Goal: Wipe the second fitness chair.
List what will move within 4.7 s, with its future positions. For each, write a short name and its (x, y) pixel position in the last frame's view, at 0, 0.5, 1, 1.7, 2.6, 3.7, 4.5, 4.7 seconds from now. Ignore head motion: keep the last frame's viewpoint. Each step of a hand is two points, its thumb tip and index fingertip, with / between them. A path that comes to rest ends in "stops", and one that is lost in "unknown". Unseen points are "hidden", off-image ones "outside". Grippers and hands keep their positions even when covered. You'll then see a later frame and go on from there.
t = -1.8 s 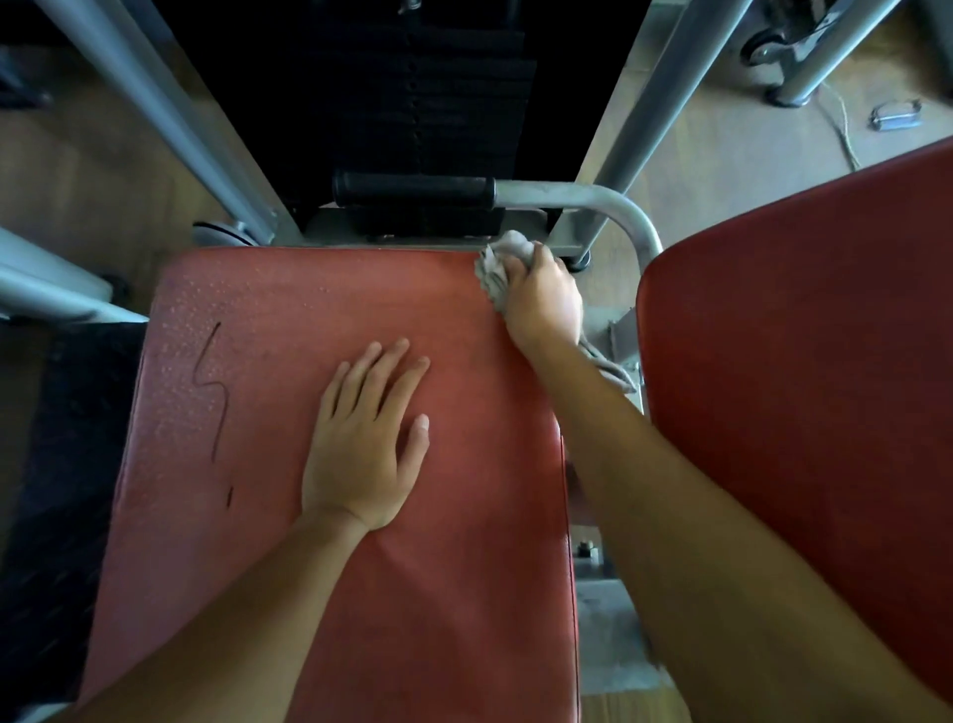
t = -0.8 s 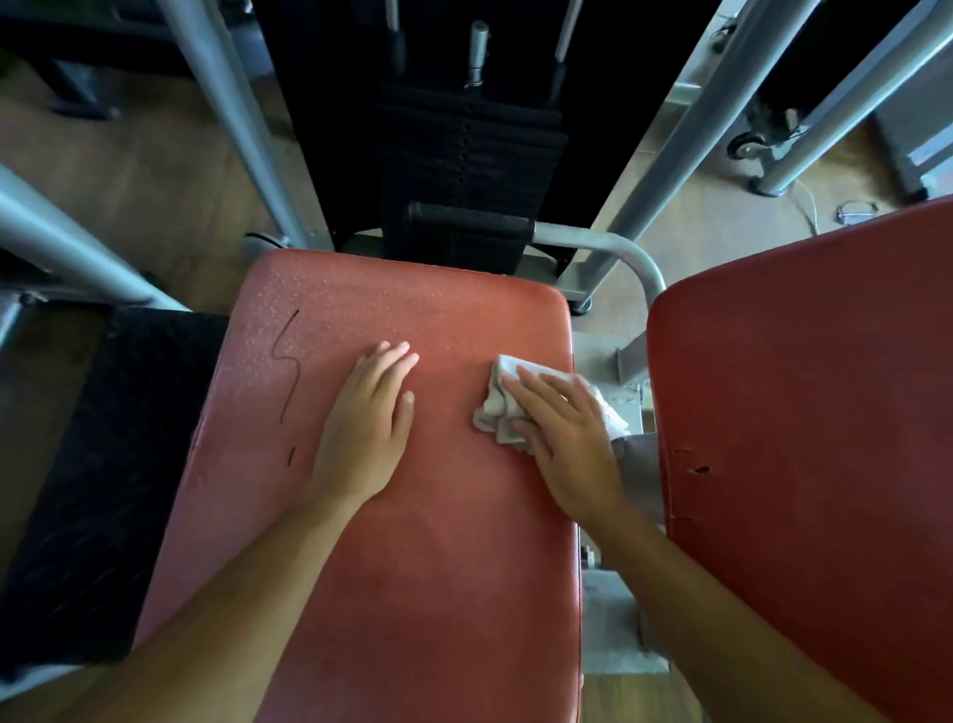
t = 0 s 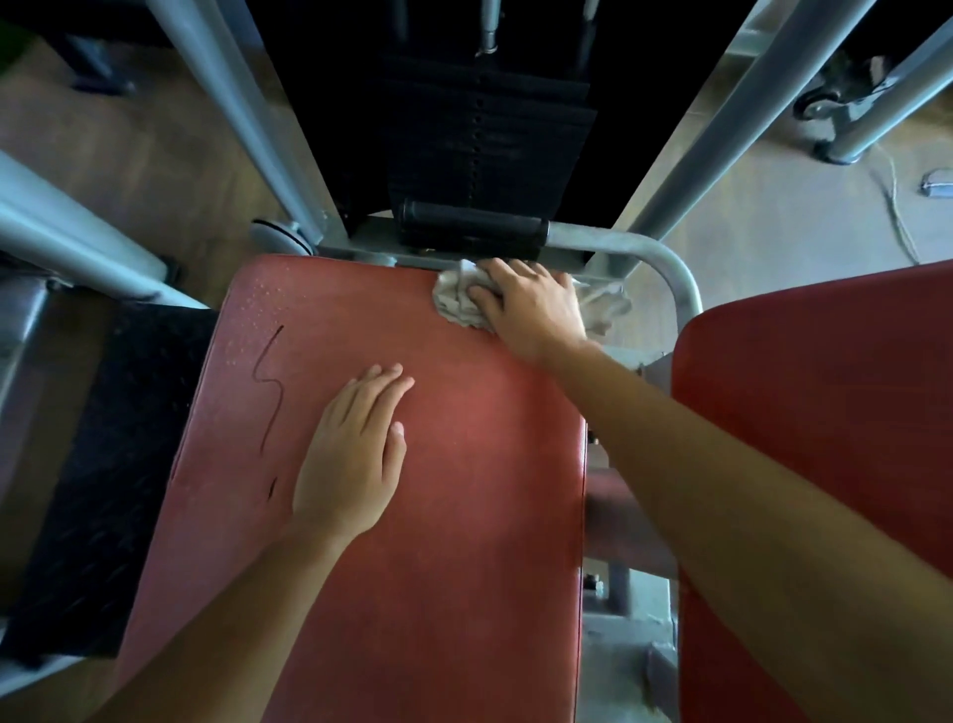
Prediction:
light grey cleaning cloth: (484, 295) (451, 287) (447, 287) (509, 324) (390, 441) (264, 484) (267, 438) (264, 469)
left hand: (392, 421)/(404, 380) (394, 385)/(401, 346) (394, 385)/(401, 347) (393, 388)/(400, 345) (205, 515)/(192, 463) (275, 499)/(268, 443) (279, 447)/(289, 391) (282, 479)/(306, 423)
right hand: (477, 287)/(484, 274) (439, 279)/(445, 271) (435, 281)/(441, 271) (472, 349)/(462, 318) (393, 487)/(396, 425) (420, 408)/(417, 354) stops

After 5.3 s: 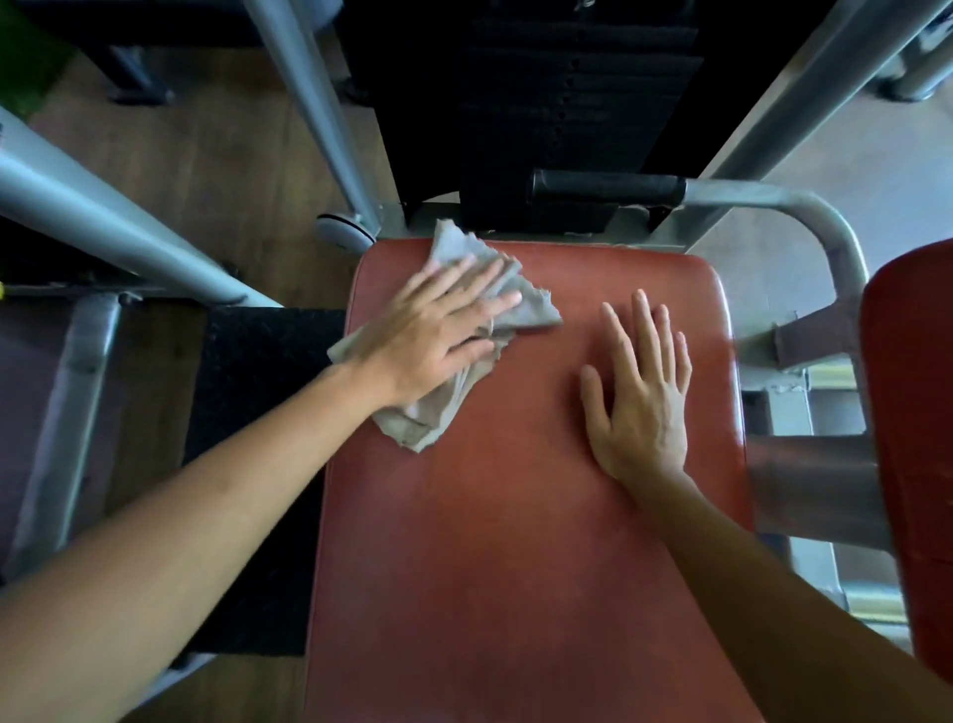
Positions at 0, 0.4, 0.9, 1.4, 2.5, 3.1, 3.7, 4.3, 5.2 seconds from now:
light grey cleaning cloth: (451, 331) (505, 352) (465, 310) (481, 277) (506, 281) (509, 281) (423, 339) (354, 534) (277, 366)
left hand: (494, 339)/(510, 287) (553, 371)/(575, 315) (448, 300)/(487, 260) (531, 245)/(513, 255) (562, 251)/(515, 251) (554, 249)/(516, 250) (443, 321)/(439, 275) (326, 504)/(315, 452) (265, 344)/(243, 300)
right hand: (593, 365)/(614, 308) (622, 350)/(654, 295) (610, 356)/(611, 315) (589, 364)/(604, 307) (593, 361)/(608, 306) (594, 361)/(610, 306) (590, 364)/(604, 307) (447, 503)/(441, 444) (402, 328)/(414, 272)

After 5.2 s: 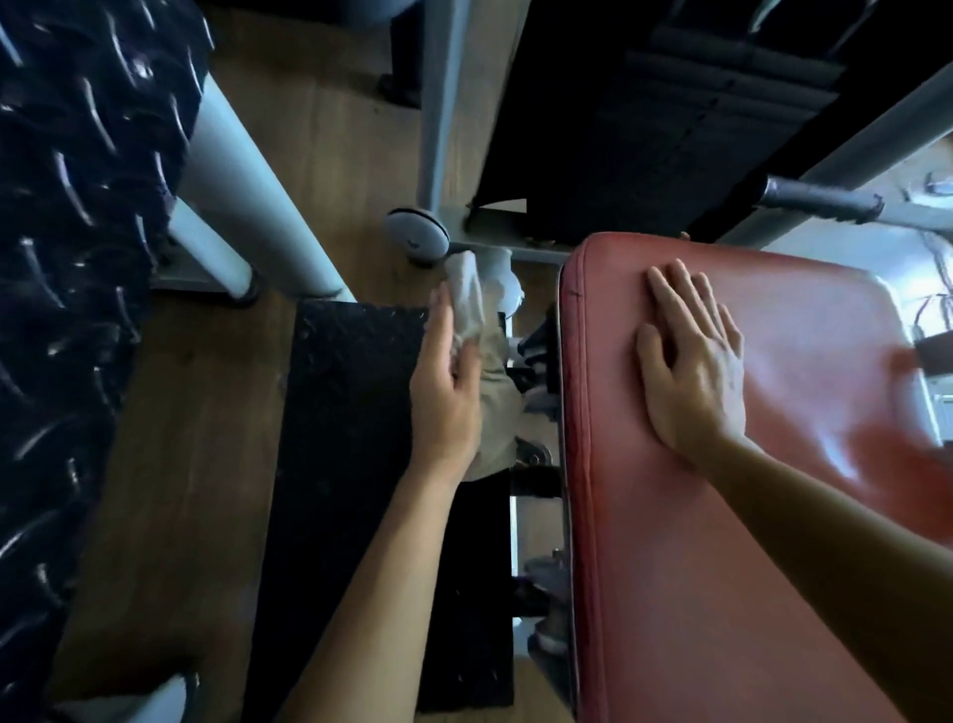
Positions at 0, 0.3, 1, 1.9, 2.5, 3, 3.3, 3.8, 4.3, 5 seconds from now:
light grey cleaning cloth: (482, 365) (556, 311) (568, 314) (535, 372) (572, 463) (560, 509) (559, 414) (570, 425) (566, 399) (561, 505)
left hand: (474, 339)/(443, 287) (553, 307)/(544, 265) (578, 337)/(566, 299) (536, 332)/(536, 306) (575, 472)/(565, 428) (566, 510)/(559, 466) (556, 417)/(556, 388) (565, 437)/(564, 397) (554, 418)/(545, 381) (565, 481)/(556, 434)
right hand: (652, 326)/(663, 266) (653, 329)/(665, 269) (652, 330)/(665, 268) (654, 332)/(663, 271) (683, 461)/(692, 394) stops

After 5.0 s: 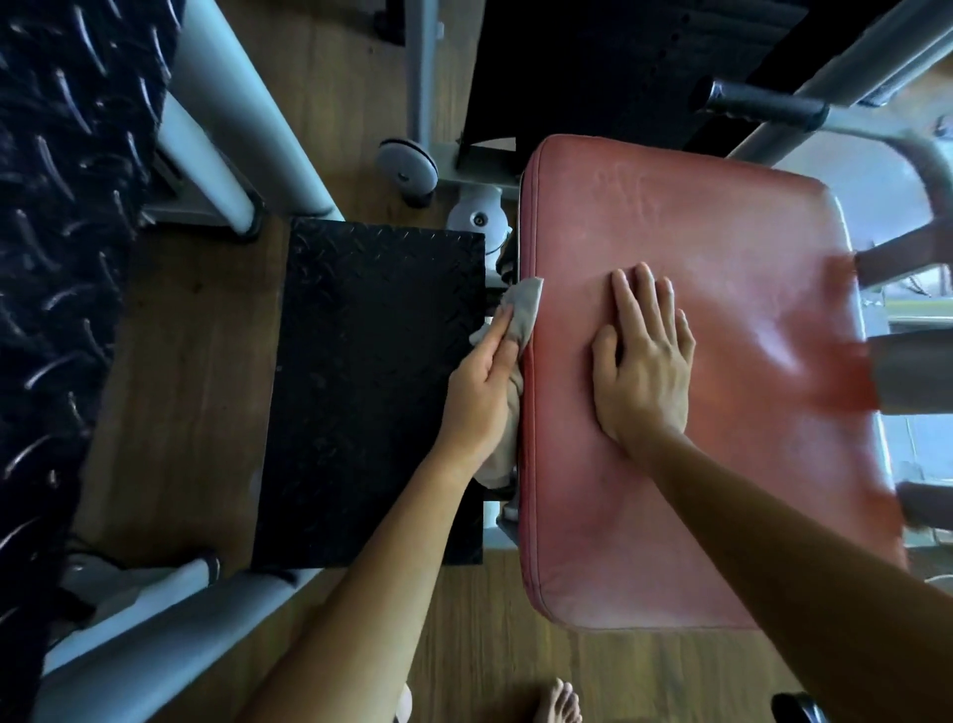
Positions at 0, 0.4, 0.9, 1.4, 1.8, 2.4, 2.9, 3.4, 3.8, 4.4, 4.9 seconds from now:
light grey cleaning cloth: (509, 365) (460, 463) (457, 495) (512, 433) (508, 531) (511, 464) (511, 543) (521, 652) (518, 595) (525, 592) (525, 539)
left hand: (511, 341)/(508, 309) (456, 429)/(453, 393) (445, 459)/(447, 419) (511, 443)/(515, 406) (505, 514)/(516, 469) (505, 457)/(510, 417) (461, 536)/(461, 497) (507, 620)/(512, 570) (507, 538)/(517, 496) (519, 600)/(512, 543) (522, 542)/(516, 492)
right hand: (614, 328)/(627, 271) (607, 406)/(615, 347) (604, 489)/(607, 426) (606, 490)/(607, 428) (604, 491)/(605, 430) (605, 494)/(608, 429) (607, 497)/(608, 433) (610, 505)/(609, 445) (616, 506)/(607, 445) stops

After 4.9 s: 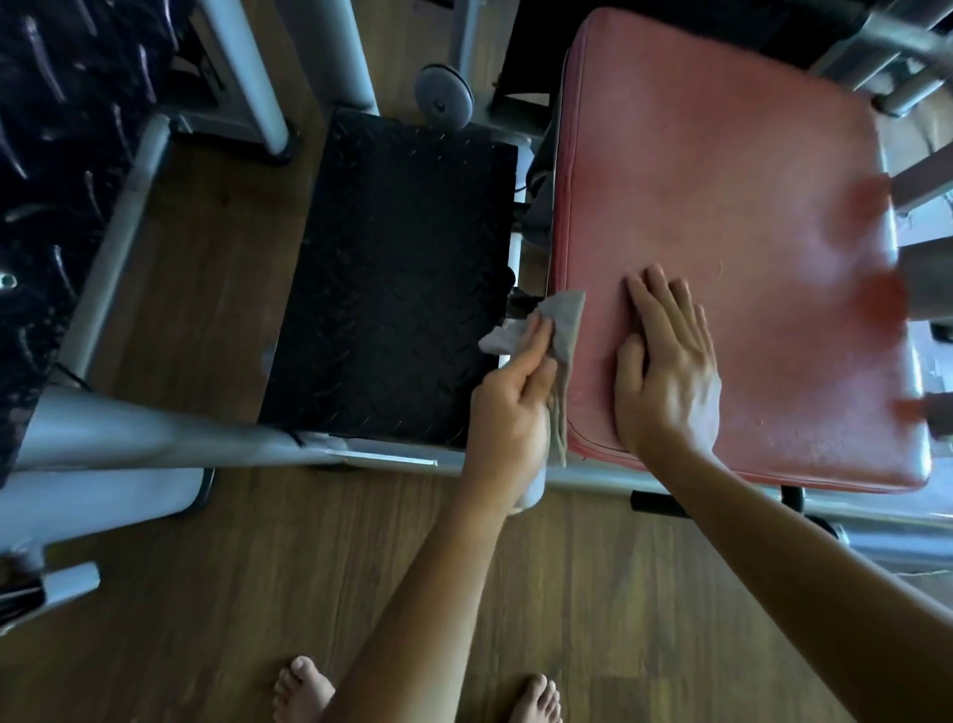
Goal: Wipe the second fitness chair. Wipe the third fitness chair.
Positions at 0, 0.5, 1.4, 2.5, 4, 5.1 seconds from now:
light grey cleaning cloth: (549, 362) (545, 316) (579, 295) (771, 303) hidden hidden
left hand: (548, 359)/(543, 319) (542, 325)/(544, 290) (577, 307)/(578, 258) (731, 314)/(691, 265) unknown
right hand: (644, 339)/(644, 278) (642, 339)/(643, 275) (672, 340)/(654, 283) (843, 326)/(866, 260) unknown

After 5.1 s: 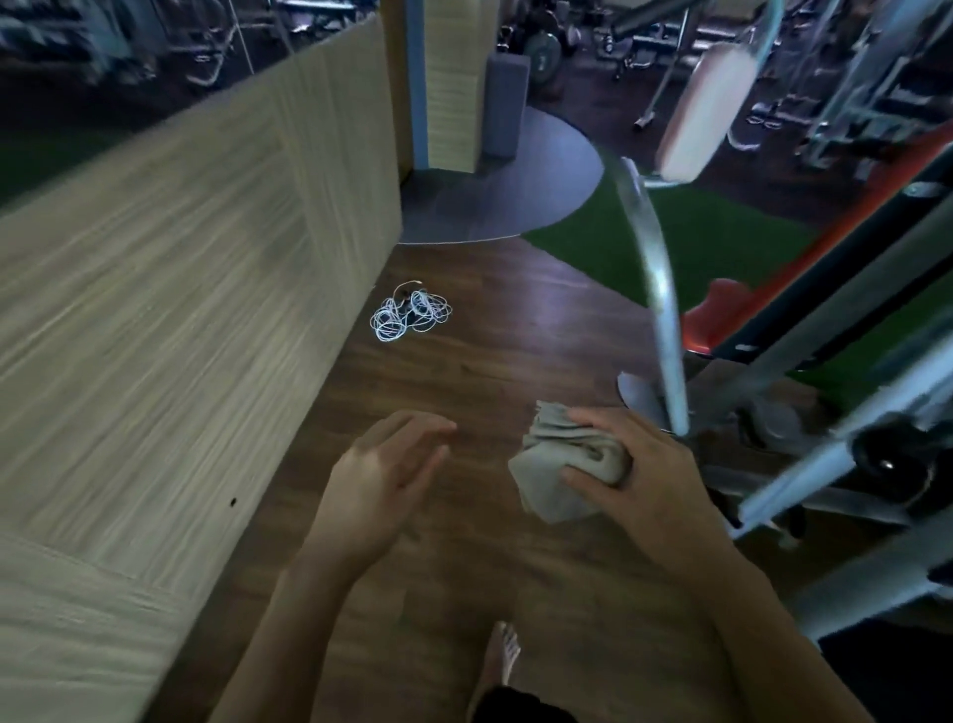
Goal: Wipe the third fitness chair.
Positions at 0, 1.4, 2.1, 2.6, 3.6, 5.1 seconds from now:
light grey cleaning cloth: (566, 462) (513, 141) (595, 106) (685, 138) (737, 291) (737, 305)
left hand: (444, 449)/(453, 428) (476, 117)/(484, 120) (570, 87)/(577, 91) (678, 117)/(685, 122) (736, 283)/(746, 288) (739, 285)/(751, 288)
right hand: (564, 475)/(568, 416) (511, 144)/(527, 125) (593, 107)/(612, 97) (680, 139)/(705, 132) (733, 285)/(751, 295) (734, 303)/(748, 307)

